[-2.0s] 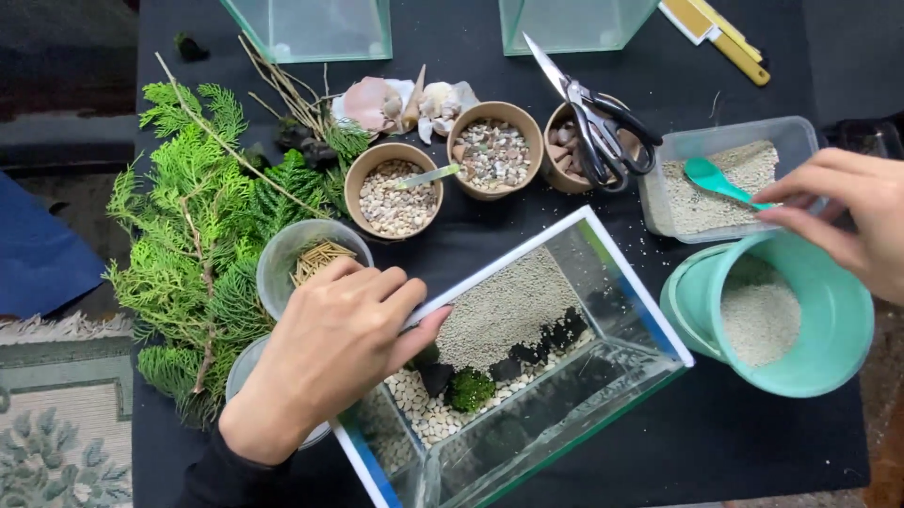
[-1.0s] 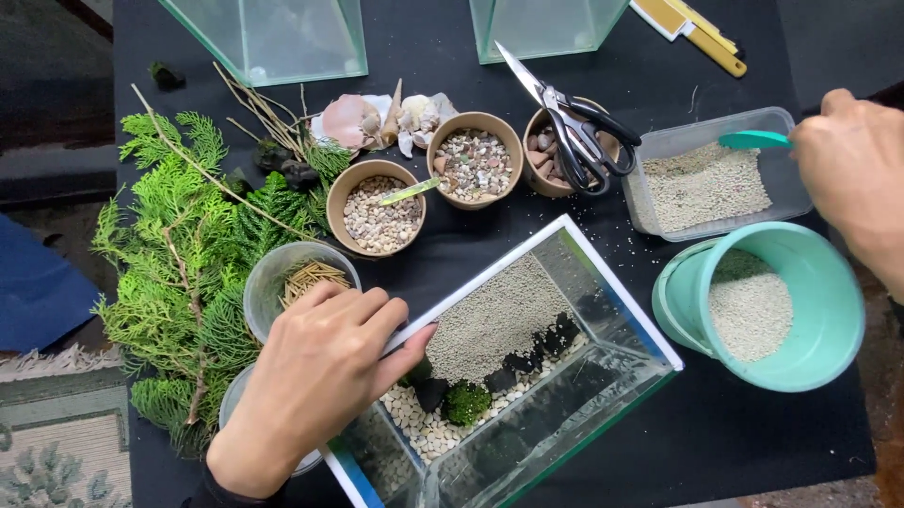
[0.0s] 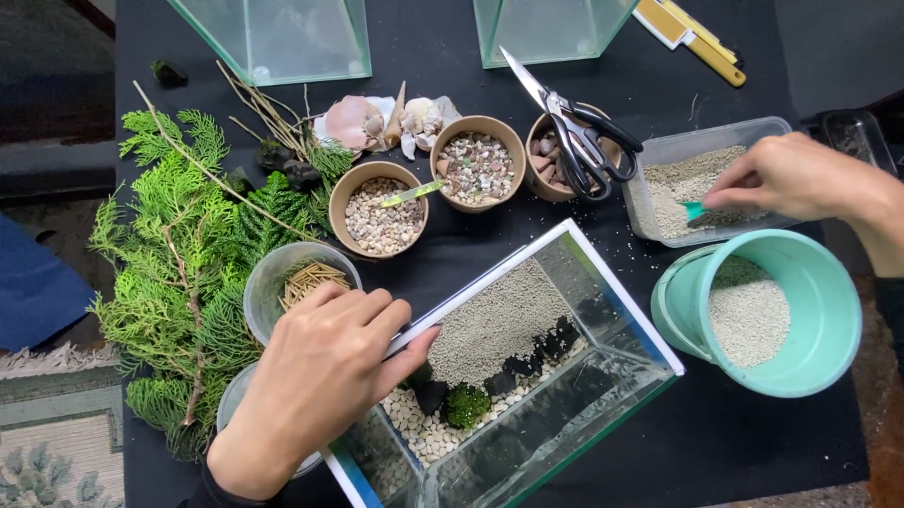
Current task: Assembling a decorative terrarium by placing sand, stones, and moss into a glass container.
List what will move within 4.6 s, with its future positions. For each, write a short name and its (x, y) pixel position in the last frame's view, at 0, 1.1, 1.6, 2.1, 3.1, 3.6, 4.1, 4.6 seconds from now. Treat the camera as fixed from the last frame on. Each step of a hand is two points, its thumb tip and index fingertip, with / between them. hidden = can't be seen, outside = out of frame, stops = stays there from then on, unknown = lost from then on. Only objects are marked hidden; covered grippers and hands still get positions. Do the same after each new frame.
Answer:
teal plastic spoon: (705, 207) (706, 192) (741, 189) (755, 208) (496, 327) (497, 330) (538, 294) (606, 251)
right hand: (711, 209)/(708, 203) (724, 208)/(708, 183) (749, 202)/(735, 177) (785, 220)/(753, 183) (563, 323)/(527, 325) (547, 321)/(537, 328) (609, 296)/(568, 277) unknown

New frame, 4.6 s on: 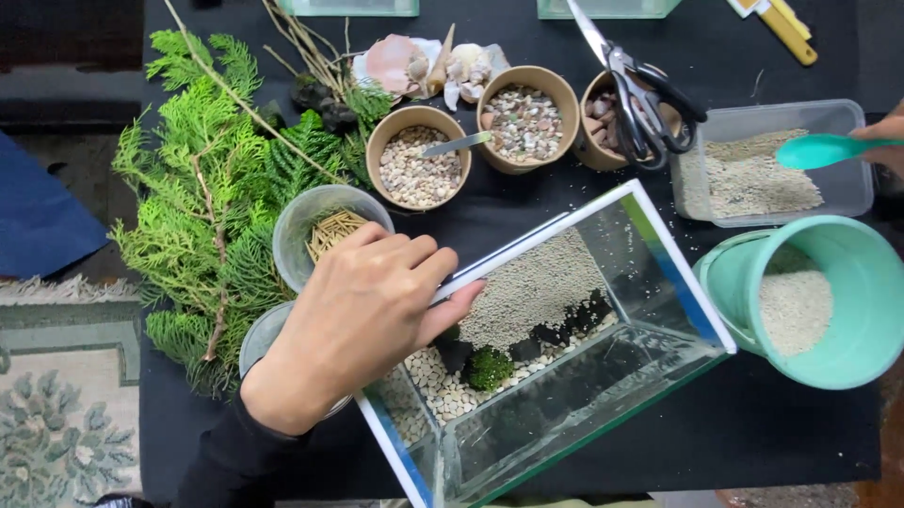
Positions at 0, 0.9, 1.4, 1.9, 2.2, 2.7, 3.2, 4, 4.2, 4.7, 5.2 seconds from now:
teal plastic spoon: (656, 224) (742, 181) (792, 167) (768, 209) (630, 264) (587, 268) (541, 288) (518, 285) (569, 270) (624, 255) (796, 160)

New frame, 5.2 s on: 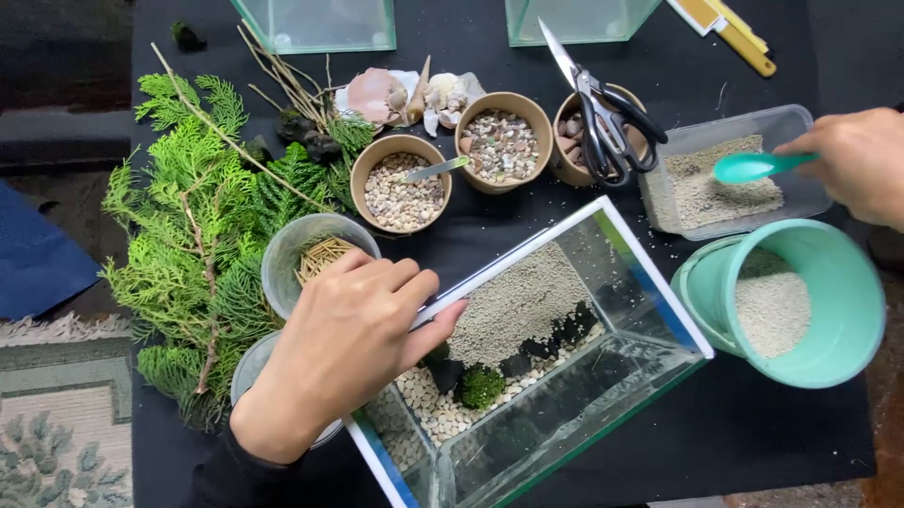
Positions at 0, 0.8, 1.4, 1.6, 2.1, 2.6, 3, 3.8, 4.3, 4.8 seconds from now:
teal plastic spoon: (764, 165) (704, 201) (731, 182) (756, 177) (719, 235) (628, 278) (607, 277) (569, 289) (542, 304) (521, 335)
right hand: (802, 166)/(782, 148) (725, 207)/(699, 191) (757, 193)/(733, 172) (788, 191)/(761, 165) (778, 265)/(734, 219) (679, 312)/(656, 276) (666, 322)/(635, 274) (634, 327)/(619, 334) (597, 324)/(589, 329) (565, 336)/(562, 335)

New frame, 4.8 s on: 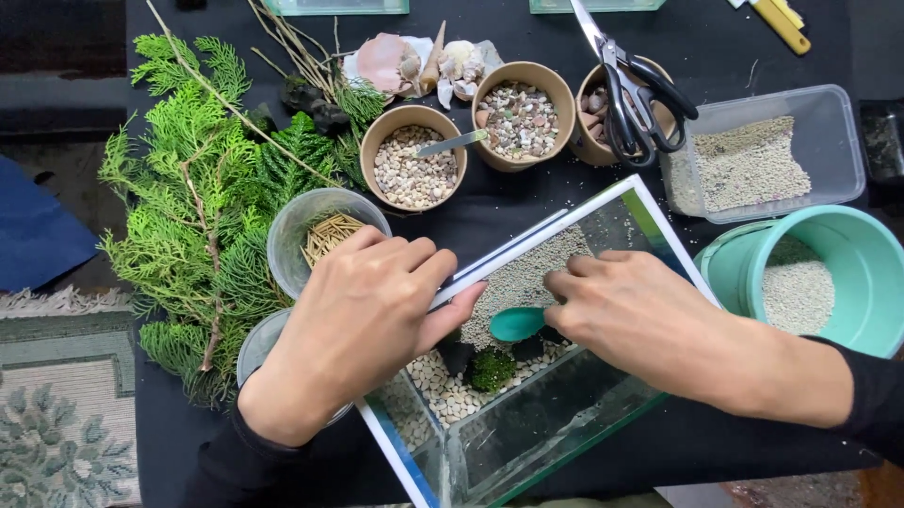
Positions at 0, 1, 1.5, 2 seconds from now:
teal plastic spoon: (533, 320) (552, 277) (577, 262) (748, 206)
right hand: (578, 322)/(575, 322) (614, 303)/(599, 302) (645, 302)/(620, 314) (807, 252)/(762, 216)

